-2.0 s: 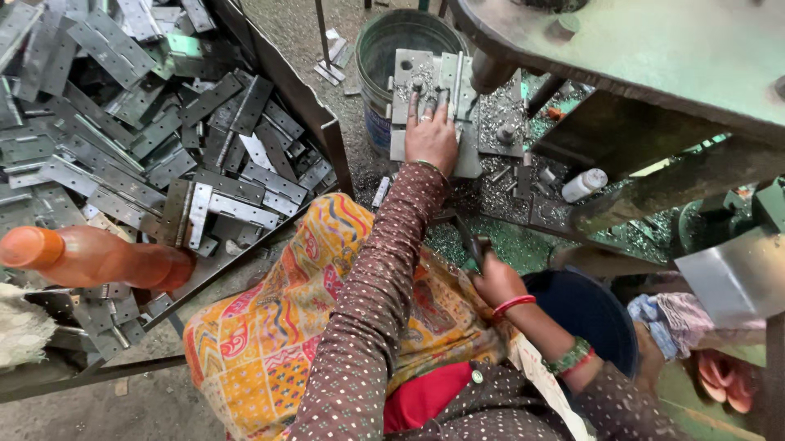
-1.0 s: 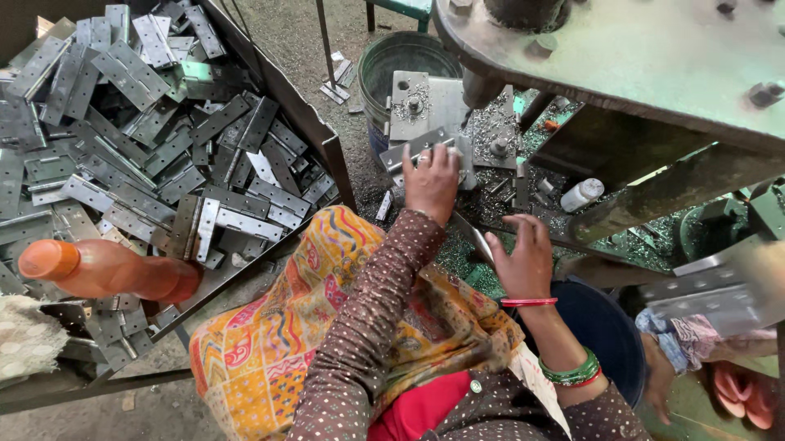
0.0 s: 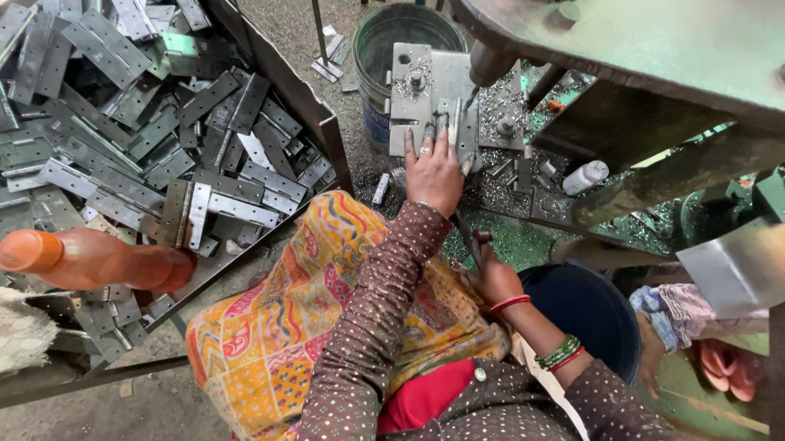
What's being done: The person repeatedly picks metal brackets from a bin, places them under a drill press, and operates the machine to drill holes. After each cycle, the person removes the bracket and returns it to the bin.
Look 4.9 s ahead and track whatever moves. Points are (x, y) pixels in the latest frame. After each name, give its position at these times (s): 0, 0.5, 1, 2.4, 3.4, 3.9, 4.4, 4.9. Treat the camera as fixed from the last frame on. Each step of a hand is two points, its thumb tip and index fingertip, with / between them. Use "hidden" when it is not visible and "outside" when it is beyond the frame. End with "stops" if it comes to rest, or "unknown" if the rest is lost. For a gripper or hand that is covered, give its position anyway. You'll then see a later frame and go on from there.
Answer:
steel butt hinge: (456, 135) (457, 120) (455, 101) (458, 85) (458, 85) (458, 78) (461, 75) hidden
steel butt hinge: (261, 149) (261, 149) (261, 149) (258, 150) (430, 130) (459, 139) (460, 137) (455, 127)
metal drill press lever: (470, 241) (471, 250) (471, 246) (479, 232) (482, 230) (478, 229) (481, 232) (475, 239)
left hand: (450, 162)/(447, 142) (450, 152)/(447, 140) (449, 141)/(450, 132) (287, 157)/(269, 147) (437, 153)/(415, 124) (461, 174)/(451, 142) (453, 158)/(452, 133) (450, 161)/(448, 147)
right hand: (467, 273)/(486, 253) (467, 272)/(484, 258) (465, 269)/(484, 258) (475, 260)/(499, 244) (476, 260)/(500, 244) (475, 260)/(497, 243) (476, 258)/(498, 241) (475, 268)/(494, 252)

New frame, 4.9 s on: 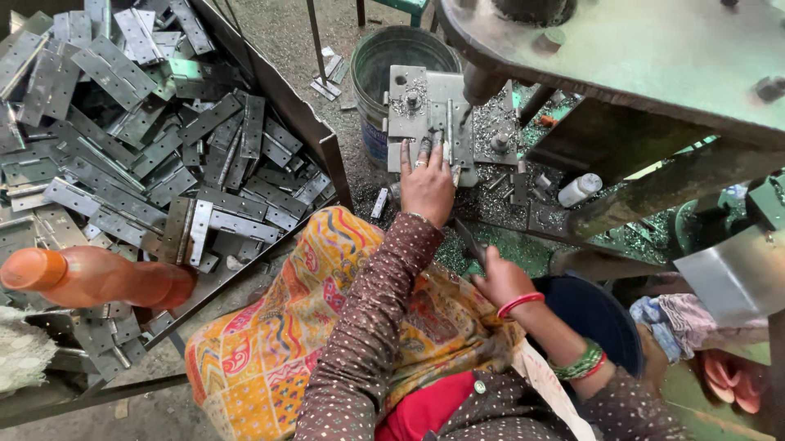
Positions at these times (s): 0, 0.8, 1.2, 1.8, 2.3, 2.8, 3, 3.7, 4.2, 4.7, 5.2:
steel butt hinge: (448, 132) (448, 95) (445, 99) (467, 164) (412, 139) (448, 146) (445, 150) (444, 125) (449, 116) (452, 97) (449, 93)
left hand: (444, 166)/(441, 152) (441, 130)/(442, 125) (444, 145)/(441, 142) (460, 178)/(454, 169) (437, 162)/(416, 140) (448, 172)/(443, 150) (443, 175)/(439, 154) (440, 170)/(438, 156) (445, 157)/(442, 144) (445, 139)/(443, 138) (286, 167)/(268, 161)
right hand: (472, 272)/(490, 255) (469, 263)/(493, 249) (473, 255)/(492, 243) (496, 231)/(515, 213) (493, 231)/(508, 215) (480, 248)/(496, 228) (461, 278)/(477, 258) (462, 282)/(480, 268) (463, 279)/(480, 268) (467, 274)/(483, 263) (472, 269)/(499, 258)

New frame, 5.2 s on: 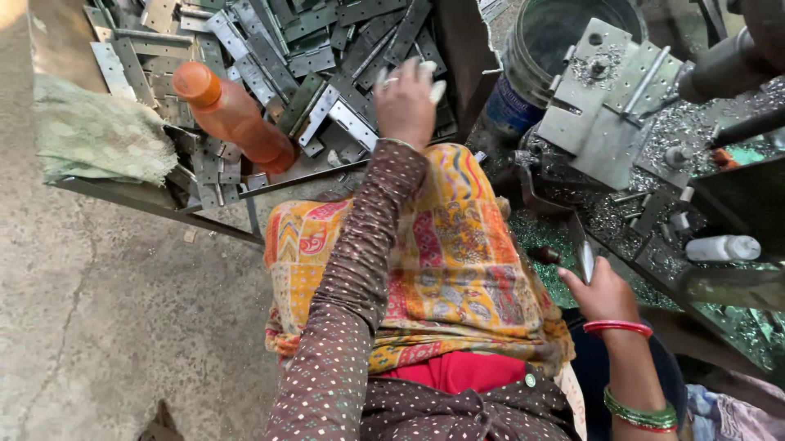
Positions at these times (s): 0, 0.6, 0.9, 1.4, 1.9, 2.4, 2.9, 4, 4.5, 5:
steel butt hinge: (645, 83) (645, 83) (645, 83) (645, 83) (645, 83) (654, 68) (658, 57) hidden hidden hidden
steel butt hinge: (352, 130) (355, 126) (372, 96) (632, 154) (616, 151) (623, 136) (626, 129) (647, 101) (644, 107) (651, 82)
metal drill press lever: (581, 249) (582, 247) (587, 248) (593, 243) (586, 243) (575, 250) (566, 253) (578, 253) (566, 260) (564, 257)
left hand: (441, 87)/(427, 73) (359, 146)/(323, 131) (372, 114)/(341, 93) (609, 180)/(611, 151) (599, 178)/(595, 157) (602, 166)/(598, 150) (599, 167)/(593, 157) (613, 140)/(616, 125) (609, 145)/(611, 135) (622, 117)/(620, 112)
right hand: (563, 272)/(594, 276) (560, 272)/(593, 279) (562, 268)/(594, 271) (570, 267)/(607, 267) (564, 268)/(600, 265) (559, 274)/(587, 271) (546, 279)/(571, 275) (556, 274)/(581, 276) (549, 282)/(574, 274) (551, 274)/(575, 274)

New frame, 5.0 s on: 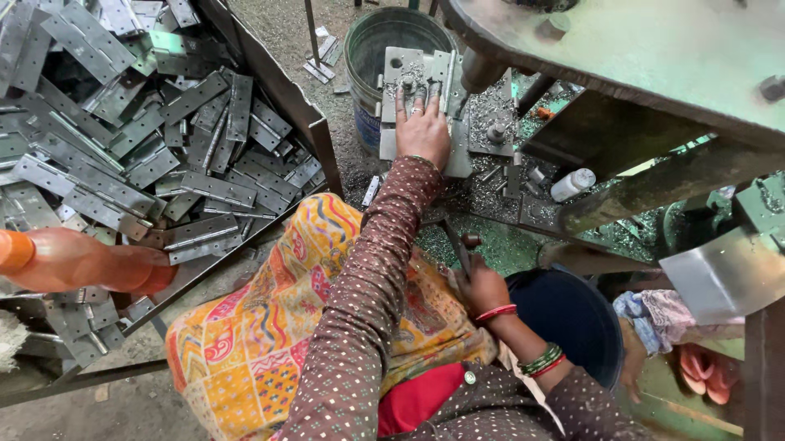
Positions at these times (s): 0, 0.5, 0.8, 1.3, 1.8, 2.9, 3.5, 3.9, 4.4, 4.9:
steel butt hinge: (446, 85) (451, 149) (472, 170) (429, 115) (448, 137) (447, 124) (450, 101) (452, 101) (457, 77) (450, 84)
steel butt hinge: (202, 239) (202, 239) (202, 239) (202, 239) (202, 239) (202, 239) (202, 239) (202, 239) (202, 239) (170, 226)
metal drill press lever: (459, 247) (472, 234) (470, 240) (466, 226) (465, 228) (466, 235) (468, 227) (468, 235) stops
left hand: (439, 119)/(439, 114) (451, 186)/(446, 161) (462, 182)/(460, 168) (433, 143)/(416, 120) (446, 173)/(440, 149) (440, 165)/(436, 149) (442, 140)/(440, 128) (441, 142)/(440, 138) (437, 143)/(437, 140) (194, 215)/(191, 197)
right hand: (455, 268)/(474, 257) (476, 237)/(493, 217) (480, 234)/(498, 214) (480, 235)/(494, 218) (477, 241)/(489, 225) (461, 263)/(483, 249) (460, 256)/(484, 246) (461, 260)/(484, 248) (461, 271)/(480, 259) (458, 269)/(486, 266)

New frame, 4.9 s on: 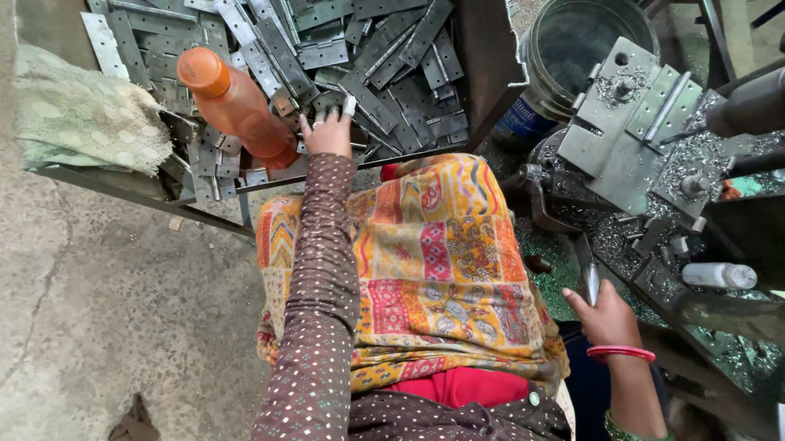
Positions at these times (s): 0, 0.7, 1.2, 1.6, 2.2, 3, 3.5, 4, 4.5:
steel butt hinge: (664, 107) (664, 107) (664, 107) (678, 93) hidden hidden hidden hidden hidden
steel butt hinge: (329, 120) (617, 98) (659, 176) (666, 165) (665, 135) (668, 146) (664, 149) (669, 133) (677, 128)
metal drill press lever: (587, 269) (586, 267) (599, 258) (572, 269) (582, 259) (592, 258) (587, 265) (577, 264) (573, 266)
left hand: (343, 120)/(346, 102) (555, 104)/(561, 81) (626, 211)/(626, 174) (622, 190)/(627, 162) (625, 165)/(626, 147) (623, 178)/(621, 164) (622, 174)/(623, 161) (627, 166)/(627, 152) (623, 167)/(620, 158)
right hand: (565, 292)/(593, 304) (567, 288)/(593, 293) (574, 281)/(607, 282) (553, 295)/(575, 290) (564, 286)/(586, 285) (572, 283)/(599, 285) (567, 285)/(593, 286) (563, 288)/(592, 284) (557, 292)/(583, 283)

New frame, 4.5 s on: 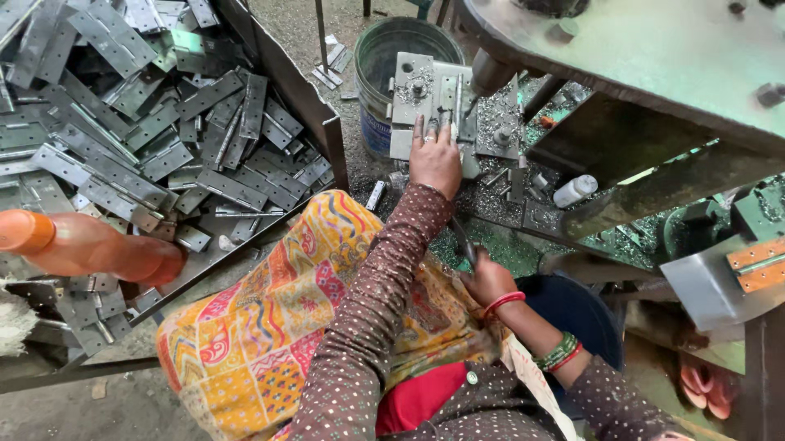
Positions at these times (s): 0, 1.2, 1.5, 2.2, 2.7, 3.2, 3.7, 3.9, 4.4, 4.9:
steel butt hinge: (456, 108) (484, 174) (427, 140) (454, 140) (455, 143) (452, 138) (452, 128) (453, 123) (456, 102) (452, 80)
metal drill press lever: (464, 243) (482, 236) (478, 229) (471, 221) (469, 233) (462, 241) (463, 249) (471, 233) stops
left hand: (448, 149)/(445, 143) (473, 183)/(472, 172) (467, 147)/(461, 140) (450, 166)/(447, 152) (447, 165)/(443, 148) (447, 161)/(444, 146) (447, 156)/(445, 143) (449, 156)/(448, 150) (448, 143)/(449, 137) (447, 131)/(449, 133)
right hand: (462, 271)/(479, 253) (492, 224)/(509, 209) (491, 224)/(504, 212) (481, 232)/(492, 219) (465, 260)/(487, 245) (458, 267)/(476, 245) (455, 273)/(472, 253) (464, 258)/(487, 246) (461, 265)/(485, 251) (457, 271)/(477, 251)

